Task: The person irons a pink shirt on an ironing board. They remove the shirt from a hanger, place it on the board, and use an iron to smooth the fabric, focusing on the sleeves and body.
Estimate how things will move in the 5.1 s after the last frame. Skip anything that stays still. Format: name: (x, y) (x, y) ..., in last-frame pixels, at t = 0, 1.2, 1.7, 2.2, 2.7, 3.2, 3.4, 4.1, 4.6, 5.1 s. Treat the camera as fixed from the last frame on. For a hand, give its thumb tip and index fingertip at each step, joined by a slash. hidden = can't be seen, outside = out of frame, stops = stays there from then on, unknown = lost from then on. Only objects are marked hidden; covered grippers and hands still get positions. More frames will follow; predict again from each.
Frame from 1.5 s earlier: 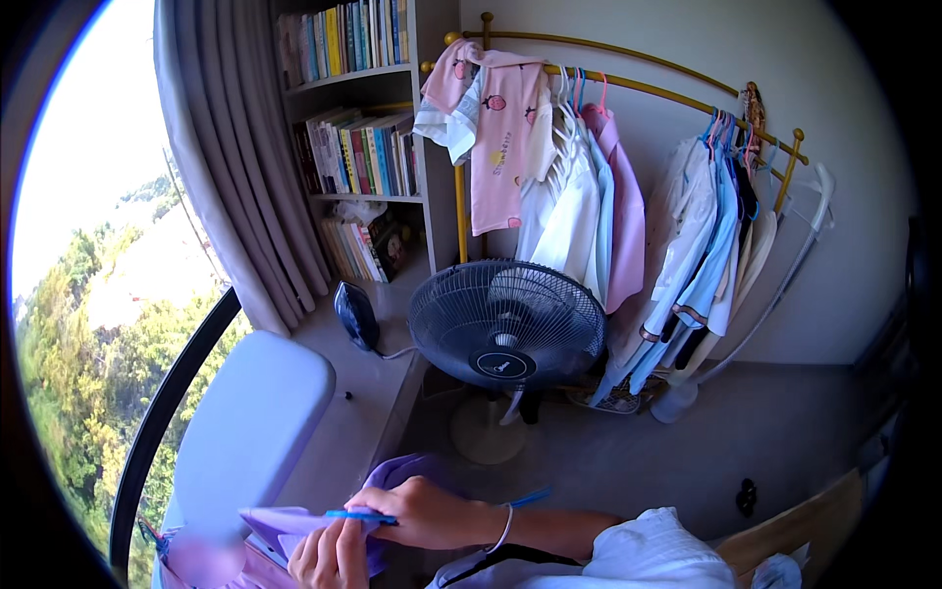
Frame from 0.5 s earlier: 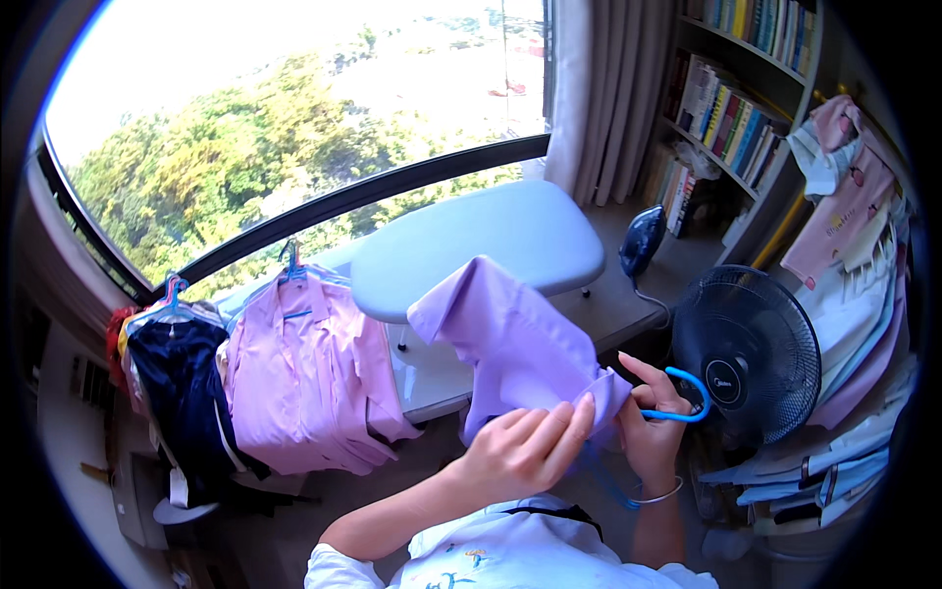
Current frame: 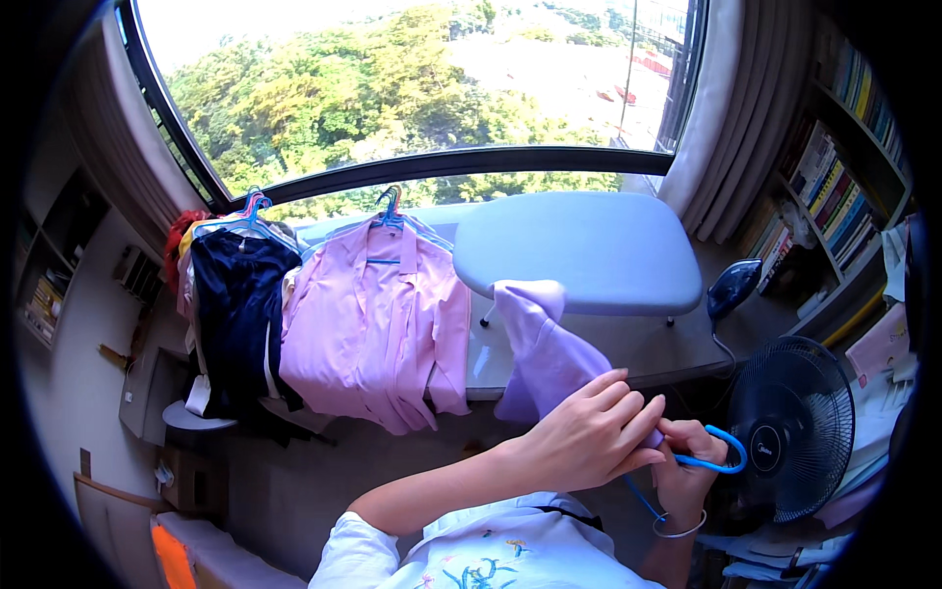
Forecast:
purple shirt: (552, 361) (441, 471) (443, 473) (439, 466) (454, 427) (496, 409) (511, 403) (548, 449) (577, 459) (597, 428)
blue plastic hanger: (665, 459) (551, 535) (528, 517) (456, 508) (415, 432) (423, 424) (450, 419) (570, 497) (638, 479) (645, 453)
pink shirt: (378, 324) (378, 324) (378, 324) (378, 324) (378, 324) (378, 324) (378, 324) (378, 324) (378, 324) (383, 301)
left hand: (653, 461)/(660, 401) (519, 545)/(530, 517) (480, 526)/(491, 494) (406, 515)/(403, 483) (380, 461)/(365, 437) (408, 453)/(394, 433) (426, 451)/(414, 432) (539, 493)/(546, 476) (485, 393)/(471, 371) (416, 318)/(413, 319)
right hand: (654, 436)/(657, 424) (510, 498)/(496, 489) (535, 471)/(528, 463) (545, 476)/(540, 467) (581, 386)/(592, 378) (572, 426)/(579, 417) (566, 443)/(575, 434) (573, 494)/(584, 479) (639, 483)/(647, 477) (656, 458)/(660, 456)

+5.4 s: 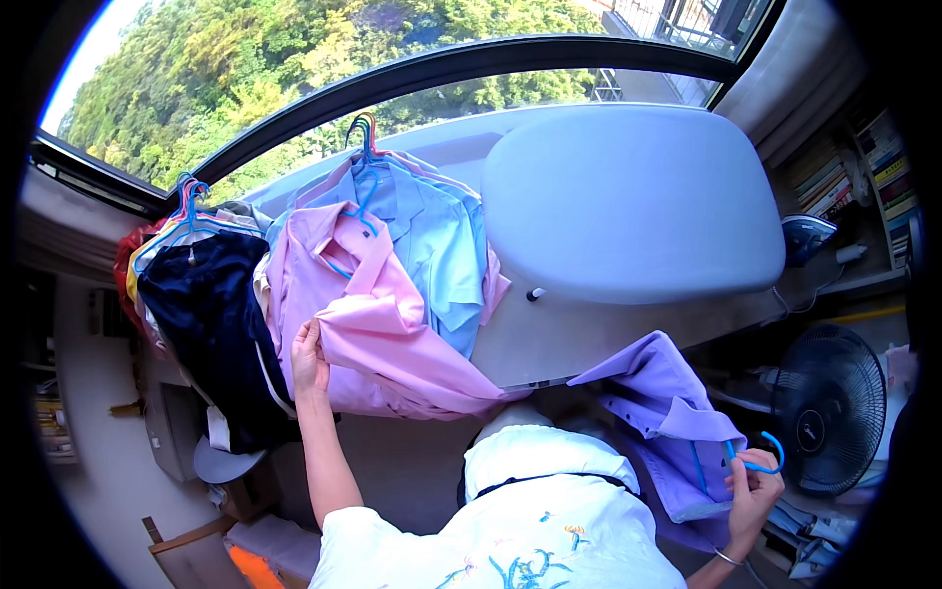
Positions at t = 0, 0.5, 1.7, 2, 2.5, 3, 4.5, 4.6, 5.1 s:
purple shirt: (674, 427) (673, 425) (732, 478) (767, 511) (769, 505) (756, 552) hidden hidden hidden
blue plastic hanger: (724, 456) (726, 449) (770, 523) (800, 538) (798, 523) outside hidden hidden hidden
pink shirt: (361, 321) (344, 323) (434, 351) stops
left hand: (316, 319)/(321, 317) (361, 318)/(362, 327) (755, 508)/(786, 495) (798, 498)/(814, 497) (811, 497)/(824, 494) (788, 543)/(812, 525) (732, 433)/(733, 422) (729, 430)/(730, 419) (739, 442)/(740, 430)
right hand: (739, 461)/(741, 459) (741, 452)/(742, 452) (764, 531)/(778, 528) (797, 559)/(810, 556) (767, 563)/(772, 563) outside unknown

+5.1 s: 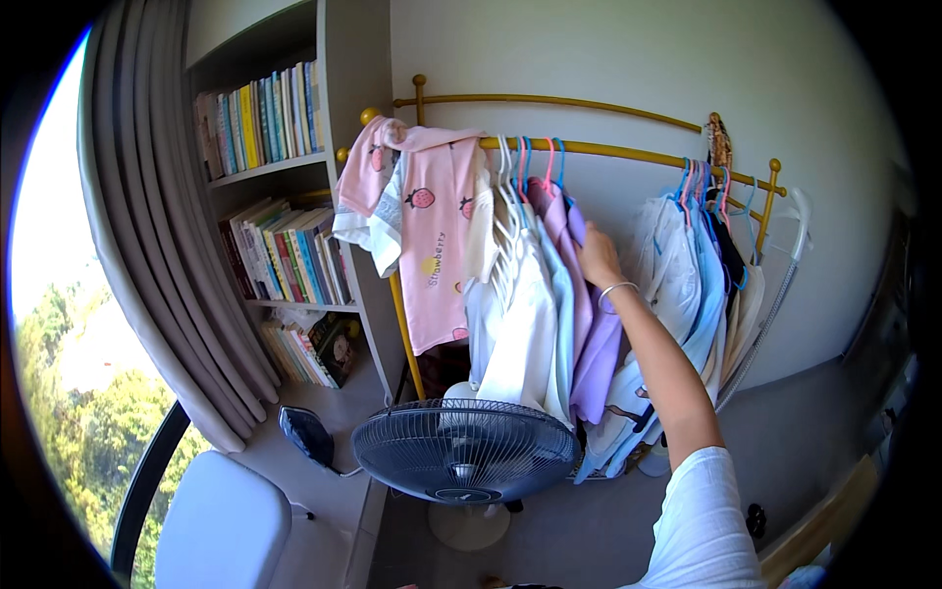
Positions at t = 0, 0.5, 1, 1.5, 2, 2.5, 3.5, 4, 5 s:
purple shirt: (596, 331) (586, 375) hidden hidden hidden hidden hidden hidden hidden
right hand: (571, 237)/(584, 232) (576, 325)/(569, 307) (304, 569)/(313, 572) outside/(242, 583) unknown

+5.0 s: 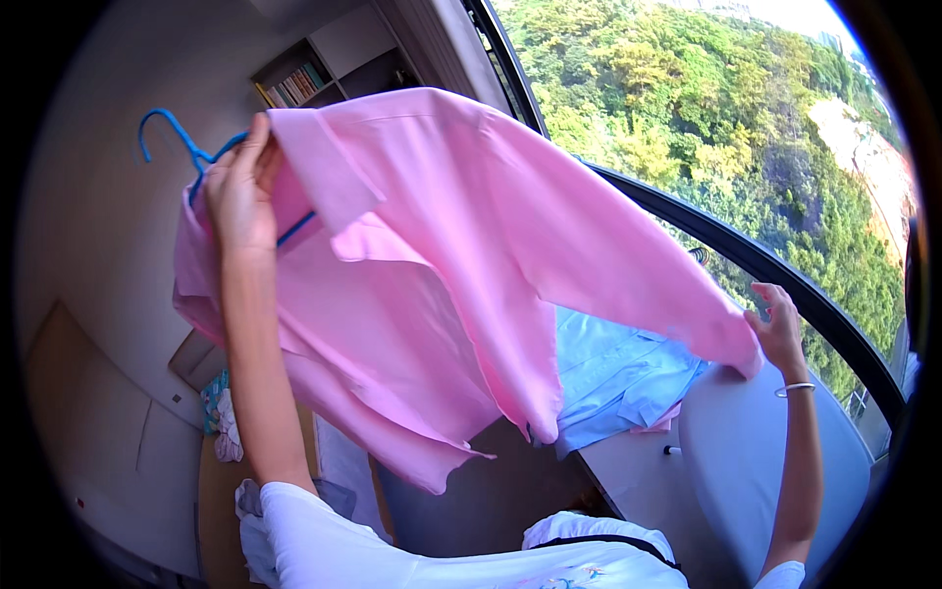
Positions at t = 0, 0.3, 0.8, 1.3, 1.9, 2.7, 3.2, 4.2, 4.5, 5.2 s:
pink shirt: (412, 272) (486, 285) (614, 326) (681, 321) (707, 386) (741, 466) (754, 444) (766, 440) (752, 436) (742, 432)
blue plastic hanger: (218, 169) (400, 151) (617, 180) (734, 194) (705, 251) (582, 277) (612, 330) stops
left hand: (255, 123)/(263, 124) (477, 124)/(490, 117) (673, 243)/(667, 183) (558, 256)/(606, 241) (604, 225)/(621, 162) (511, 283)/(528, 277) (612, 354)/(609, 360) (721, 454)/(727, 447) (691, 406)/(702, 413) (682, 406)/(693, 390)
right hand: (749, 311)/(754, 289) (674, 261)/(689, 198) (676, 178)/(689, 162) (791, 200)/(796, 200) (771, 287)/(760, 295) unknown

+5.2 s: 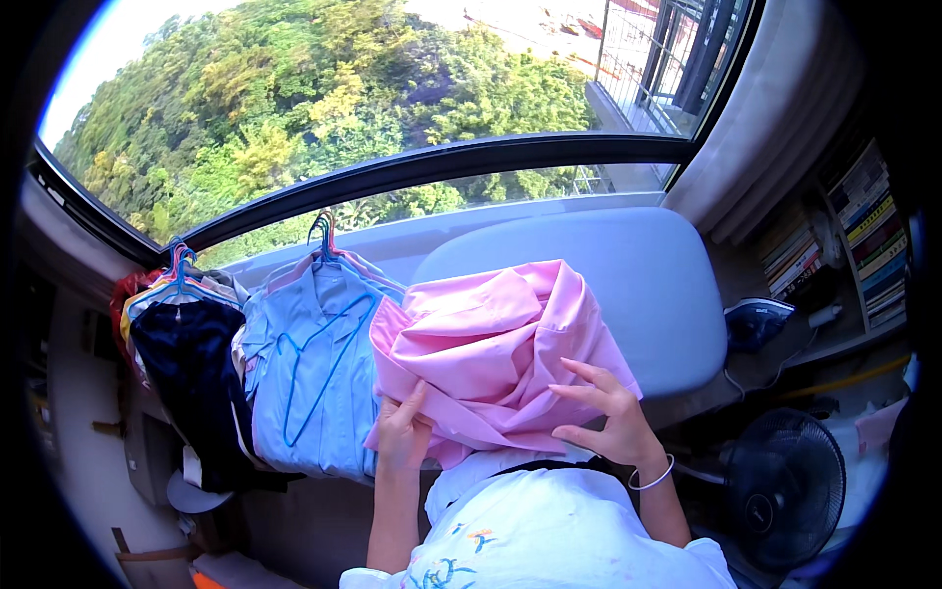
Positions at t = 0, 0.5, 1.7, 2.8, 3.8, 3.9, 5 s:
pink shirt: (493, 356) (496, 358) (273, 464) outside (169, 567) (168, 566) (169, 522)
left hand: (416, 383)/(412, 357) (408, 385)/(405, 358) (133, 569)/(120, 534) unknown
right hand: (565, 421)/(565, 387) (613, 364)/(614, 358) (615, 333)/(625, 318) (612, 322)/(617, 309) (610, 325)/(613, 315) stops

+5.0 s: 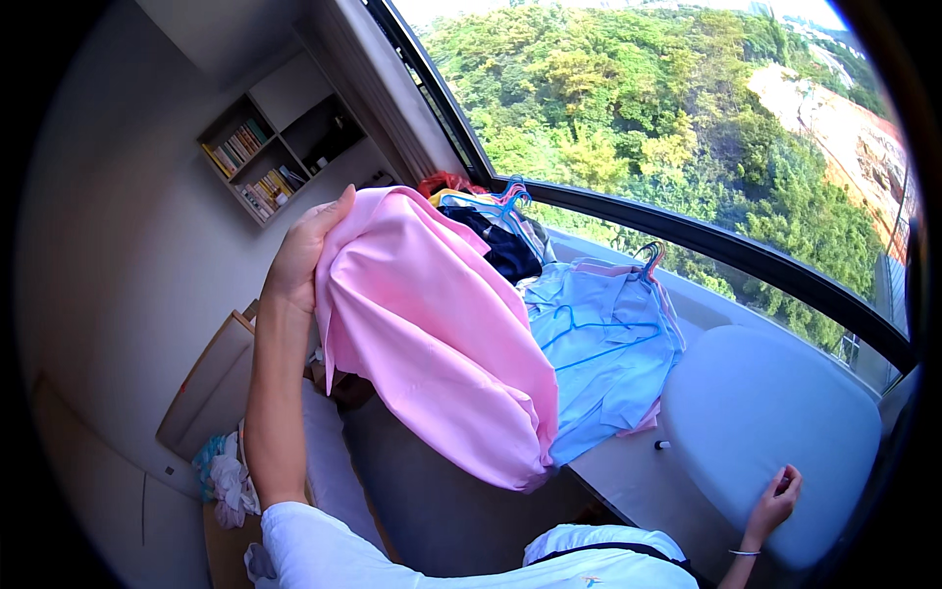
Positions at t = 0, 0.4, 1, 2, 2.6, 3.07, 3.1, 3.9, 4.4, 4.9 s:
pink shirt: (434, 331) (447, 347) (458, 408) (584, 378) (593, 362) (635, 350) (639, 345) (781, 99) (799, 240) (860, 194)
left hand: (342, 181)/(373, 198) (387, 203)/(413, 223) (337, 403)/(366, 332) (512, 282)/(529, 275) (494, 316)/(499, 302) (514, 344)/(507, 347) (513, 336)/(506, 338) unknown
right hand: (785, 471)/(790, 470) (801, 460)/(799, 456) (512, 414)/(504, 369) (645, 294)/(643, 216) (659, 239)/(660, 245) (722, 241)/(726, 235) (726, 247)/(728, 238) unknown

